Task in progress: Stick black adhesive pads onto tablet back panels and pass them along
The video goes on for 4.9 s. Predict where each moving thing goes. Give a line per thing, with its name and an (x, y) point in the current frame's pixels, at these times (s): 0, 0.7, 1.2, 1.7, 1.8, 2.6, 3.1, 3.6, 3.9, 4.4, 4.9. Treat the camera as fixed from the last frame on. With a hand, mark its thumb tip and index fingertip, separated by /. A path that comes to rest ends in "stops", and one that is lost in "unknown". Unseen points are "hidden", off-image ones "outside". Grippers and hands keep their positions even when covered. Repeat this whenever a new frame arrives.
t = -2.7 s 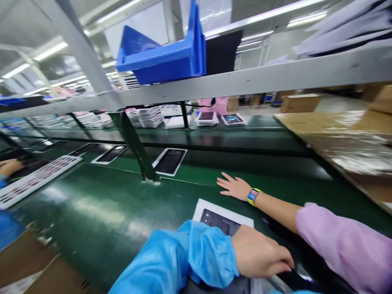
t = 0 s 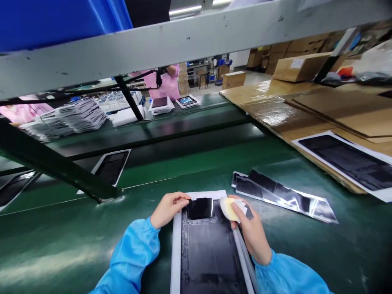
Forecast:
yellow and white wiping cloth: (234, 209) (226, 212) stops
left hand: (189, 201)/(190, 201) (195, 204)/(198, 204) (195, 205)/(198, 205) (195, 205)/(198, 205) (195, 205)/(198, 205) (195, 205)/(198, 205) (195, 205)/(198, 205) (195, 209)/(197, 206) (195, 209)/(197, 206) (195, 209)/(197, 205) (194, 209)/(196, 200)
right hand: (232, 203)/(229, 198) (225, 209)/(223, 203) (223, 209)/(222, 204) (224, 209)/(222, 204) stops

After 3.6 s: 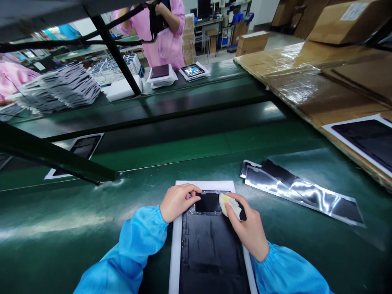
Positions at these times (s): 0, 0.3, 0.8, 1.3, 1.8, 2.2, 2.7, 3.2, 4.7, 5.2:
tablet back panel on white sheet: (212, 243) (212, 243) (212, 243) (212, 243) (212, 243) (212, 243) (212, 243) (212, 243) (211, 196) (213, 186)
yellow and white wiping cloth: (231, 206) (231, 206) (231, 206) (231, 205) (223, 203) (232, 202) (227, 208) (214, 202) hidden hidden
left hand: (197, 197)/(199, 194) (198, 197)/(200, 194) (197, 198)/(200, 194) (196, 198)/(198, 188) (191, 213)/(199, 206) (191, 213)/(196, 209) (191, 212)/(196, 208) (187, 209)/(195, 204) (215, 189)/(215, 191) unknown
right hand: (228, 204)/(226, 197) (228, 204)/(226, 197) (229, 204)/(227, 198) (228, 204)/(226, 198) (217, 201)/(216, 193) (224, 199)/(222, 192) (230, 207)/(226, 200) (213, 201)/(211, 194) unknown

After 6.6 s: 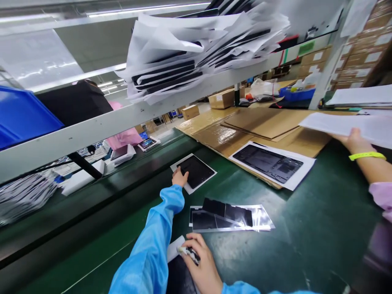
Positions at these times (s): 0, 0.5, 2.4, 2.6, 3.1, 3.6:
black adhesive pad: (204, 169) (162, 180) stops
yellow and white wiping cloth: (188, 253) (247, 254) hidden outside outside hidden
black adhesive pad: (214, 207) (214, 208) (202, 274) outside outside outside
left hand: (187, 170)/(183, 166) (222, 230)/(224, 214) (195, 272)/(205, 263) outside/(187, 289) outside (141, 292)/(146, 293)
right hand: (184, 250)/(181, 250) (241, 250)/(236, 245) unknown

